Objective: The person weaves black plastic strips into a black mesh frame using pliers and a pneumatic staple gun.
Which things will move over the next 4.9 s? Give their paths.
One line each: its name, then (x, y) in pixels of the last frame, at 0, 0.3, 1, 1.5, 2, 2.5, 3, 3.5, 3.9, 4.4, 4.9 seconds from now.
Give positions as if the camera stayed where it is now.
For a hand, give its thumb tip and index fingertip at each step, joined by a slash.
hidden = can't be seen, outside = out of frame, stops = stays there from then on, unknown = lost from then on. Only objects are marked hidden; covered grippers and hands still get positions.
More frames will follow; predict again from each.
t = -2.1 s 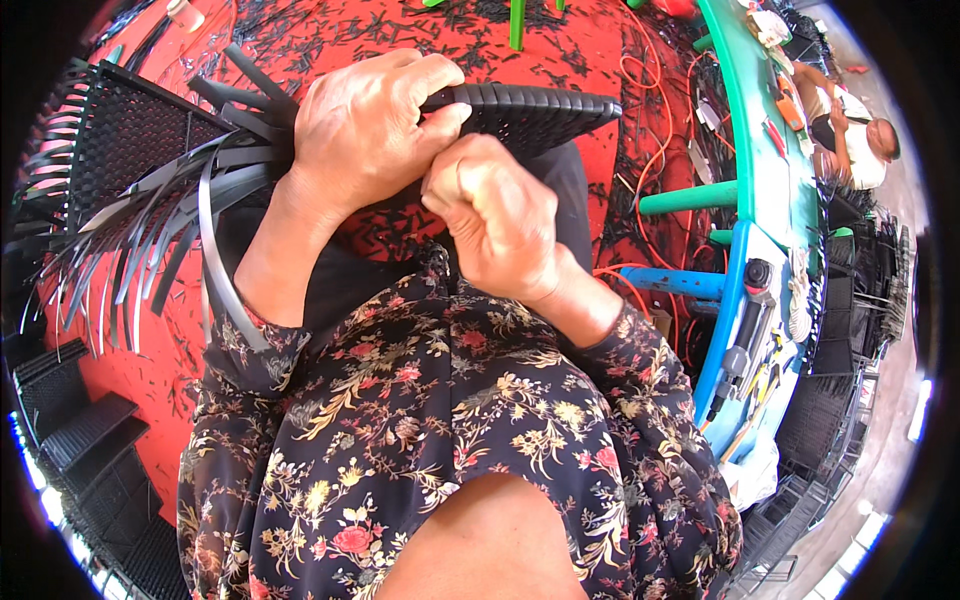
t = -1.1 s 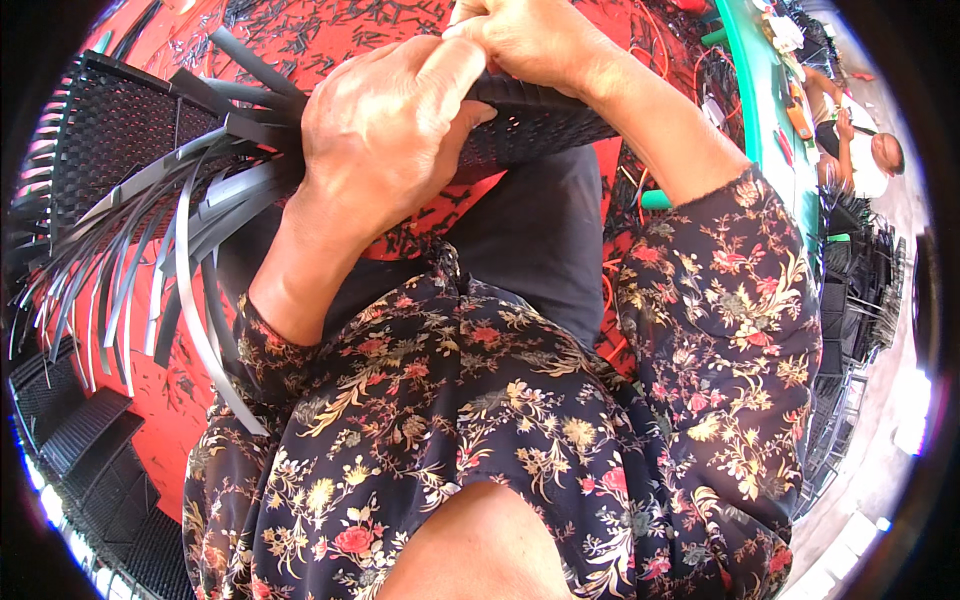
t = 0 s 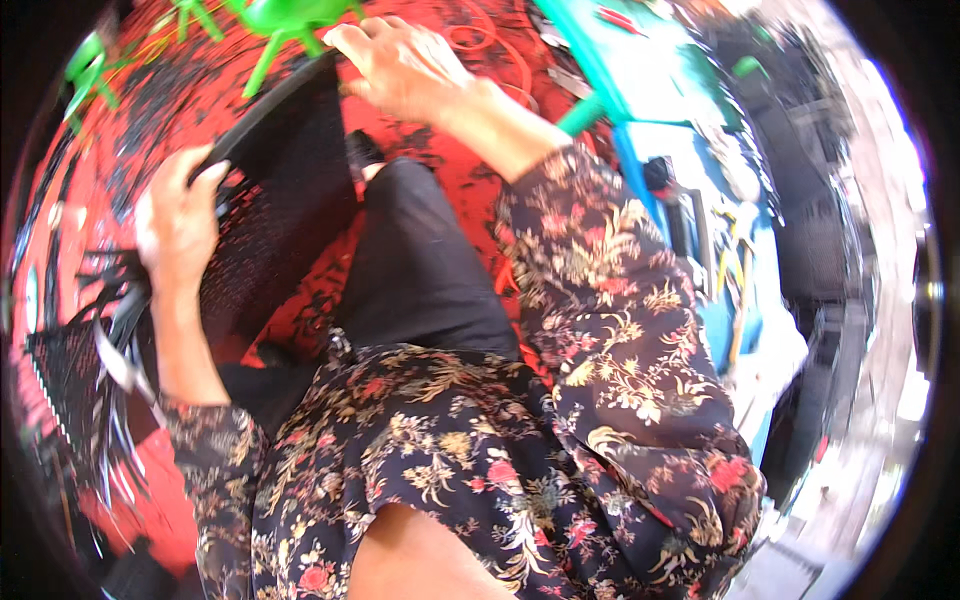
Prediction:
black woven mesh frame: (247, 240) (245, 258) (191, 311) (193, 312) (213, 304) (214, 288) (269, 282) (242, 250) (203, 278) (194, 309) (204, 312)
gray pneumatic staple gun: (679, 217) (679, 217) (672, 200) (136, 381) (172, 360) (314, 258) (451, 241) (703, 245) (611, 249) stops
yellow-handled cutting pliers: (730, 262) (730, 262) (730, 262) (730, 262) (730, 262) (730, 262) (730, 262) (730, 262) (735, 275) (443, 109) (200, 192)
black plastic weaving strip: hidden hidden hidden hidden hidden hidden hidden hidden hidden (206, 179) (222, 208)
left hand: (219, 161)/(212, 154) (229, 181)/(216, 167) (255, 176)/(250, 155) (267, 168)/(261, 148) (293, 165)/(290, 144) (295, 167)/(298, 152) (269, 187)/(268, 157) (180, 181)/(187, 180) (196, 186)/(192, 148) (188, 167)/(193, 167) (206, 165)/(210, 166)
right hand: (353, 91)/(361, 49) (651, 191)/(687, 179) (668, 208)/(679, 194) (376, 269)/(361, 189) (389, 249)/(388, 212) (398, 235)/(400, 215) (620, 166)/(623, 141) (660, 215)/(694, 197) (730, 271)/(748, 265) (503, 134)/(488, 71) (303, 139)/(291, 105)

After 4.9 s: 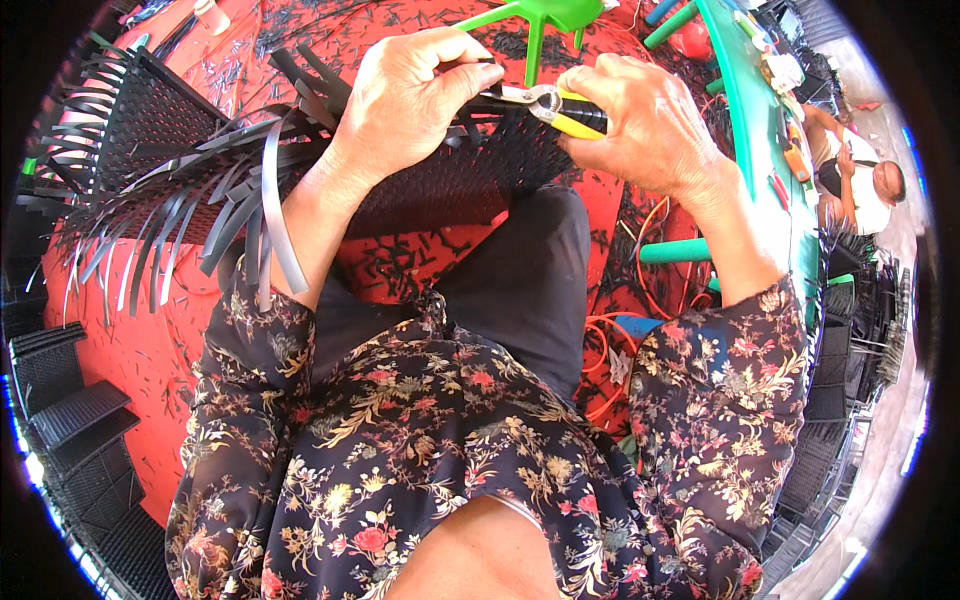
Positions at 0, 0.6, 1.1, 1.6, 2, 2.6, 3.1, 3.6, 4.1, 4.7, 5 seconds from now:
black woven mesh frame: (367, 195) (351, 192) (377, 190) (378, 200) (311, 186) (328, 182) (318, 189) (312, 177) (315, 173) (311, 162) (317, 157)
yellow-handled cutting pliers: (561, 109) hidden hidden (757, 423) stops
black plastic weaving strip: (468, 120) (453, 107) (486, 117) (561, 76) (593, 86) (541, 88) (512, 80) (503, 74) (494, 67) (503, 76) (505, 86)
left hand: (491, 72)/(484, 75) (467, 31)/(491, 22) (486, 34)/(498, 19) (504, 77)/(503, 70) (498, 118)/(505, 96) (501, 141)/(508, 112) (486, 129)/(515, 104) (492, 121)/(509, 99) (505, 122)/(505, 104) (475, 132)/(520, 98) (469, 140)/(518, 104)
right hand: (577, 128)/(583, 93) (766, 372)/(783, 380) (489, 90)/(488, 43) (540, 82)/(520, 87) (582, 89)/(558, 129) outside/(539, 30) (480, 56)/(494, 60) (474, 77)/(485, 75) (502, 56)/(488, 25) (505, 78)/(484, 76) (494, 96)/(476, 90)

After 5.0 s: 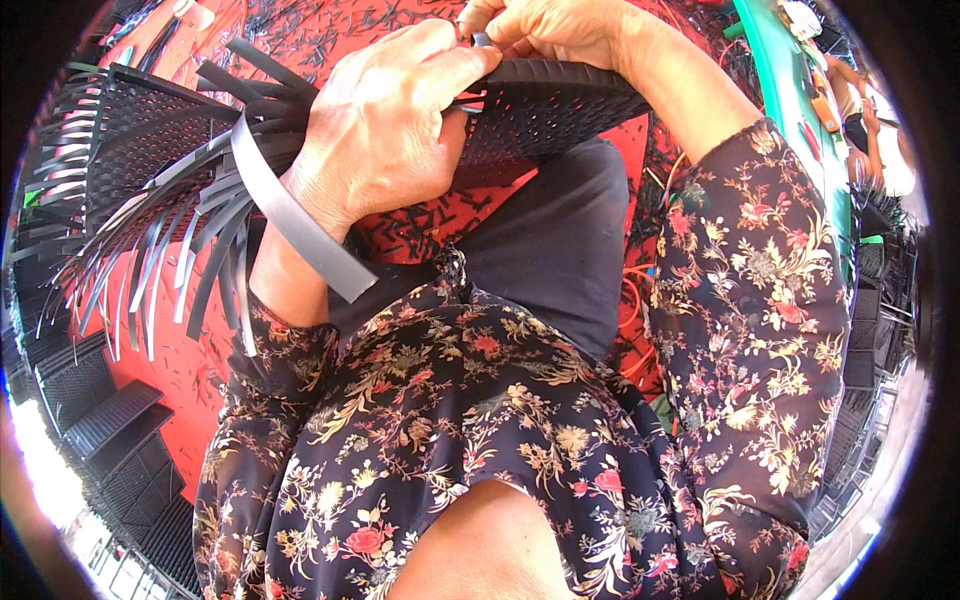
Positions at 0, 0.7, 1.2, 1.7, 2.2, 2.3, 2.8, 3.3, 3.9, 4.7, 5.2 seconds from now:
black woven mesh frame: (285, 150) (275, 181) (272, 189) (288, 195) (284, 184) (284, 184) (292, 172) (413, 174) (338, 160) (354, 150) (367, 145)
gray pneumatic staple gun: (752, 355) (752, 355) (752, 355) hidden hidden hidden hidden (759, 325) (778, 329) (722, 174) (730, 184)
black plastic weaving strip: (482, 39) (460, 84) (482, 91) (488, 70) (481, 71) (479, 69) hidden hidden hidden hidden hidden
left hand: (445, 103)/(491, 56) (436, 84)/(474, 52) (452, 102)/(467, 68) (476, 113)/(464, 83) (473, 102)/(458, 73) (473, 100)/(460, 73) (476, 97)/(476, 66) (461, 79)/(450, 55) (503, 89)/(492, 68) (511, 94)/(534, 70) (518, 98)/(546, 73)
right hand: (476, 50)/(457, 46) (484, 104)/(477, 84) (499, 107)/(510, 103) (476, 50)/(484, 48) (449, 44)/(459, 49) (450, 42)/(460, 47) (454, 59)/(453, 56) (762, 272)/(806, 275) (761, 322)/(777, 325) (693, 305)/(676, 264) (692, 292)/(687, 276)

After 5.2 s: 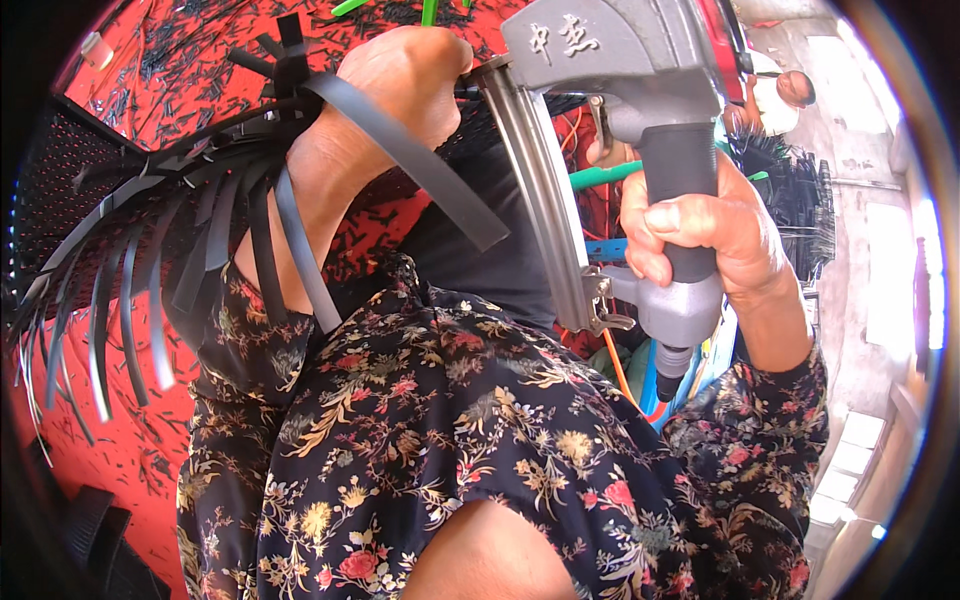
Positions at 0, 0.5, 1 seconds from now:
black woven mesh frame: (270, 157) (247, 169) (339, 167)
gray pneumatic staple gun: (638, 135) (682, 145) (676, 275)
left hand: (423, 89)/(450, 60) (418, 86)/(434, 62) (373, 47)/(364, 38)
right hand: (652, 211)/(635, 206) (709, 181)/(686, 175) (671, 270)/(701, 259)

